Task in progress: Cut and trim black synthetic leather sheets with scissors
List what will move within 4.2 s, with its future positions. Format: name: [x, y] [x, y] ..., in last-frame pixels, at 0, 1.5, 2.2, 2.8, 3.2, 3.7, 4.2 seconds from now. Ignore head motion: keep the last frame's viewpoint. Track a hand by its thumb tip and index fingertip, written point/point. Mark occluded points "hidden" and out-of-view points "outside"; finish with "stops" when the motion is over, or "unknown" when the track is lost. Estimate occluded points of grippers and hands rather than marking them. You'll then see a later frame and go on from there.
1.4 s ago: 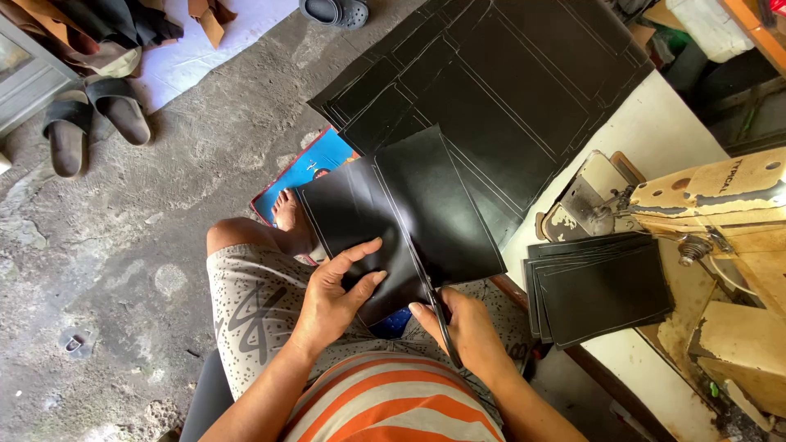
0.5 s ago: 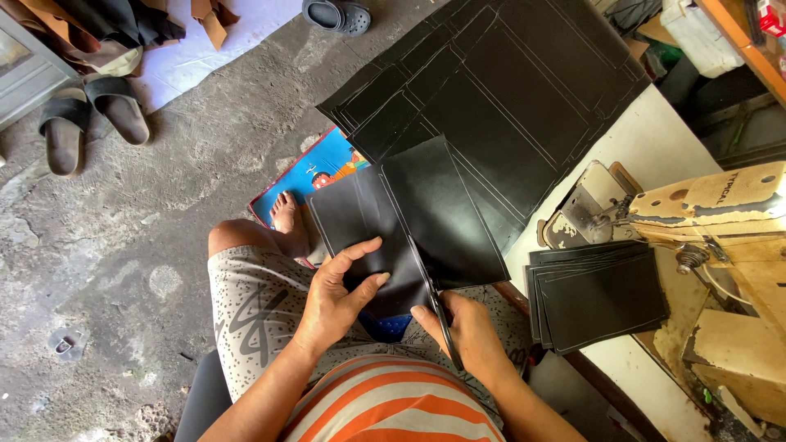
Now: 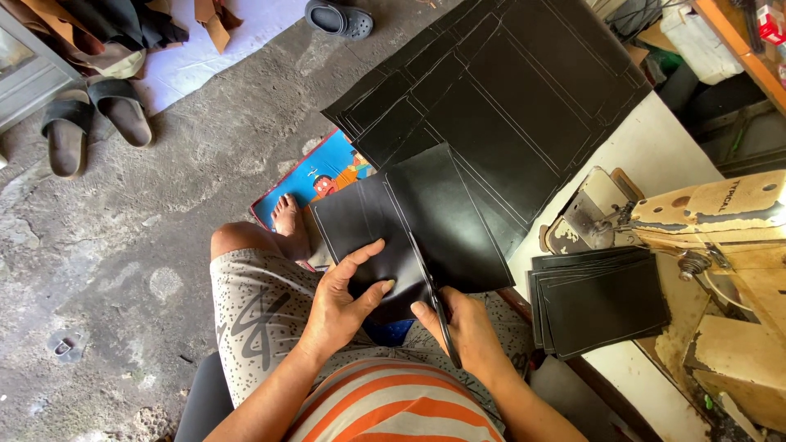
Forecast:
black-handled scissors: [437, 307] [434, 294] [429, 287] [428, 283] [424, 276] [422, 271] [423, 297]
black leather panel: [453, 221] [451, 220] [449, 223] [447, 221] [444, 219] [445, 220] [444, 240]
black leather panel: [368, 243] [370, 248] [366, 248] [368, 247] [365, 245] [370, 247] [357, 286]
left hand: [389, 285]/[381, 245] [378, 274]/[382, 249] [382, 280]/[371, 235] [381, 282]/[371, 236] [380, 280]/[370, 235] [364, 260]/[339, 221] [389, 258]/[413, 217]
right hand: [413, 305]/[429, 320] [411, 295]/[419, 303] [405, 286]/[419, 302] [403, 280]/[422, 300] [400, 272]/[418, 294] [404, 285]/[434, 302] [404, 314]/[438, 321]

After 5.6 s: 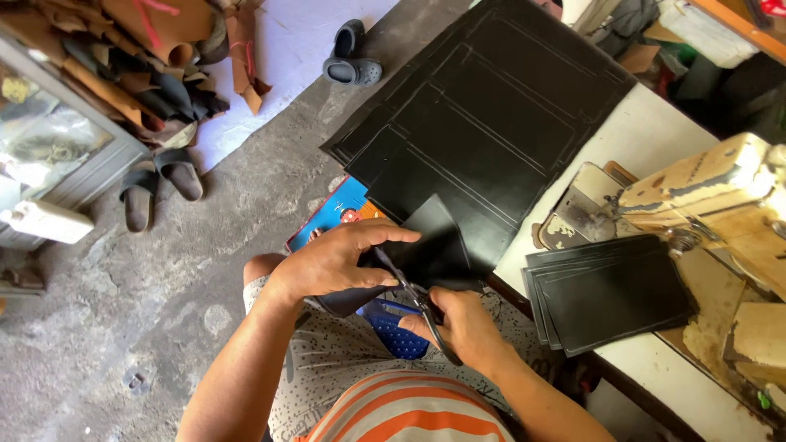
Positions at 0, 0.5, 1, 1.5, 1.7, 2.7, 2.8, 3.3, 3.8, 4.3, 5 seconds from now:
black-handled scissors: [421, 304] [421, 307] [481, 330] [724, 361] [698, 340] [610, 328] [581, 323] [510, 326] [500, 318] [574, 320] [639, 363]
black leather panel: [432, 246] [447, 245] [495, 251] [446, 216] [438, 200] [435, 206] [432, 205] [430, 207] [432, 234] [480, 324] [627, 298]
black leather panel: [350, 292] [357, 302] [404, 307] [637, 297] [605, 304] [612, 300] [612, 300] [612, 300] [612, 300] [612, 300] hidden
left hand: [394, 283]/[417, 238] [400, 299]/[424, 244] [453, 315]/[486, 248] [420, 158]/[423, 157] [421, 154]/[414, 125] [408, 169]/[413, 107] [404, 170]/[399, 98] [382, 217]/[370, 217] [419, 290]/[412, 247] [416, 365]/[444, 331] [553, 290]/[561, 261]
right hand: [400, 323]/[426, 323] [400, 331]/[437, 329] [460, 324]/[473, 328] [686, 330]/[694, 339] [668, 321]/[707, 330] [558, 319]/[573, 321] [527, 324]/[530, 328] [475, 331]/[484, 337] [474, 322]/[463, 316] [529, 295]/[531, 289] [605, 358]/[619, 366]

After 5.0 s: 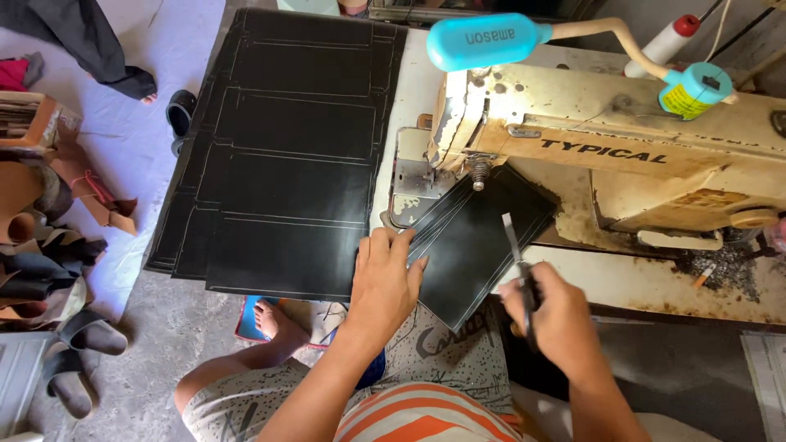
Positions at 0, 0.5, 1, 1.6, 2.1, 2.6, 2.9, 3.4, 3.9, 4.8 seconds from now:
black-handled scissors: [524, 280] [521, 281] [556, 282] [543, 286] [435, 345] [420, 358] [409, 344] [420, 344] [445, 325] [600, 259]
large marked black leather sheet: [301, 157] [301, 157] [301, 157] [301, 157] [301, 157] [301, 157] [302, 168] [291, 198] [284, 216] [280, 159]
left hand: [423, 262]/[413, 234] [423, 263]/[413, 233] [426, 248]/[416, 244] [417, 255]/[400, 231] [300, 296]/[305, 310] [290, 291]/[297, 303] [295, 283]/[297, 299] [274, 324]/[262, 355] [249, 385]/[246, 384] [434, 362]/[433, 353]
right hand: [497, 293]/[512, 291] [495, 290]/[507, 284] [518, 285]/[530, 283] [511, 296]/[519, 297] [416, 366]/[432, 362] [397, 368]/[412, 364] [398, 366]/[411, 361] [405, 373]/[423, 359] [425, 352]/[457, 326] [631, 271]/[649, 266]

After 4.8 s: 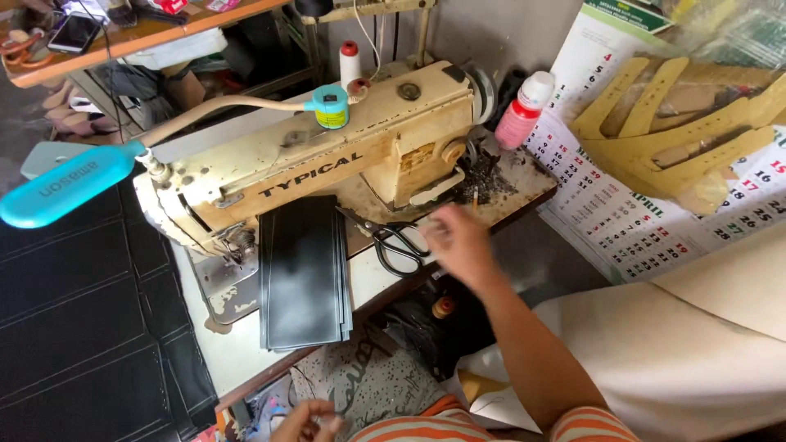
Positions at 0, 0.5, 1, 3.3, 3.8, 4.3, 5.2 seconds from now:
large marked black leather sheet: [68, 338] [68, 338] [68, 338] [68, 338] [68, 338] [68, 338] [102, 358]
cigarette: [475, 196] [478, 188] [475, 187] hidden hidden [370, 401] hidden
right hand: [423, 232]/[432, 221] [466, 199]/[485, 196] [480, 202]/[484, 191] unknown

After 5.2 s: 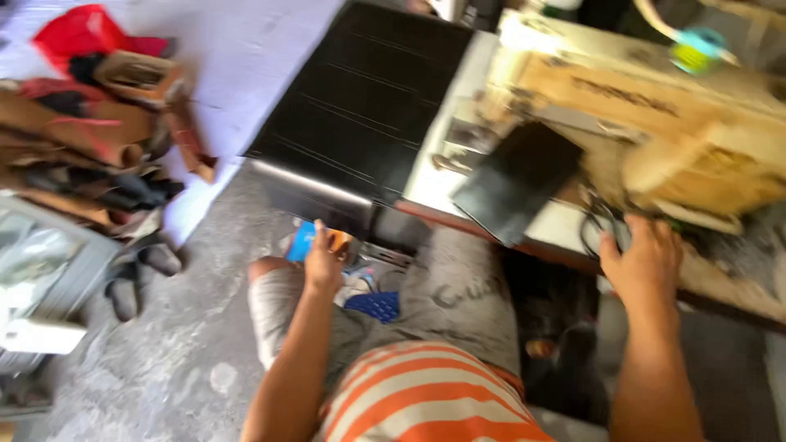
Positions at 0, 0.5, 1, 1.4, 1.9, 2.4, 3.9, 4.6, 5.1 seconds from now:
black-handled scissors: [602, 221] [594, 233] [399, 272] [376, 257] [375, 254] [372, 253] [362, 250] [356, 247] [351, 245]
large marked black leather sheet: [350, 135] [319, 144] [303, 154] [300, 161] [300, 158] [295, 156] stops
left hand: [321, 225]/[331, 233] [314, 253]/[288, 244] [327, 272]/[311, 255] [330, 280]/[321, 262] [328, 282]/[322, 266] [325, 279]/[321, 264] [322, 274]/[314, 255] [318, 272]/[307, 251] [318, 274]/[306, 251]
right hand: [613, 235]/[631, 219] [598, 277]/[604, 256] [407, 303]/[424, 295] [381, 282]/[393, 281] [381, 278]/[396, 277] [382, 276]/[399, 276] [371, 270]/[397, 267] [365, 267]/[393, 266] [360, 264]/[386, 265]

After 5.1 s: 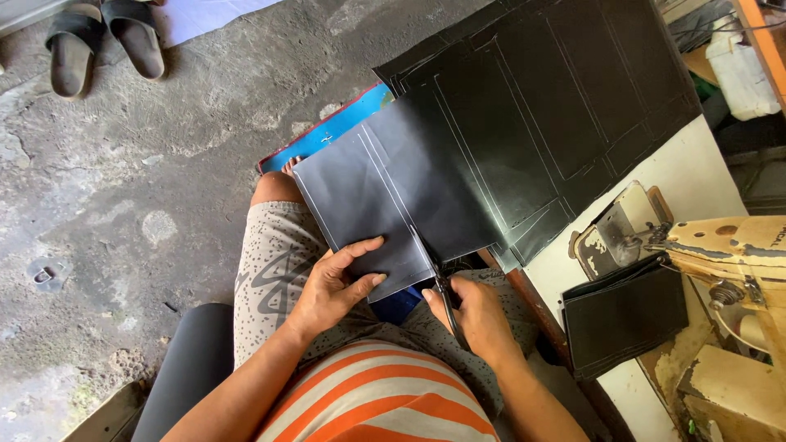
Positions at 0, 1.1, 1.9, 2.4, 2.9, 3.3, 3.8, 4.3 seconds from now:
black-handled scissors: [441, 285] [423, 286] [406, 278] [399, 265] [397, 261] [394, 258] [392, 250] [392, 246]
large marked black leather sheet: [476, 160] [462, 166] [452, 169] [449, 168] [446, 165] [447, 167] [443, 168] [441, 168]
left hand: [376, 276]/[376, 240] [355, 276]/[352, 242] [341, 276]/[330, 235] [340, 269]/[321, 222] [333, 260]/[321, 222] [334, 262]/[315, 220] [333, 261]/[314, 217] [332, 260]/[312, 214]
right hand: [425, 294]/[450, 314] [408, 301]/[433, 313] [398, 304]/[412, 308] [392, 282]/[406, 288] [393, 284]/[403, 291] [381, 269]/[392, 273] [380, 266]/[395, 268] [384, 260]/[395, 264]

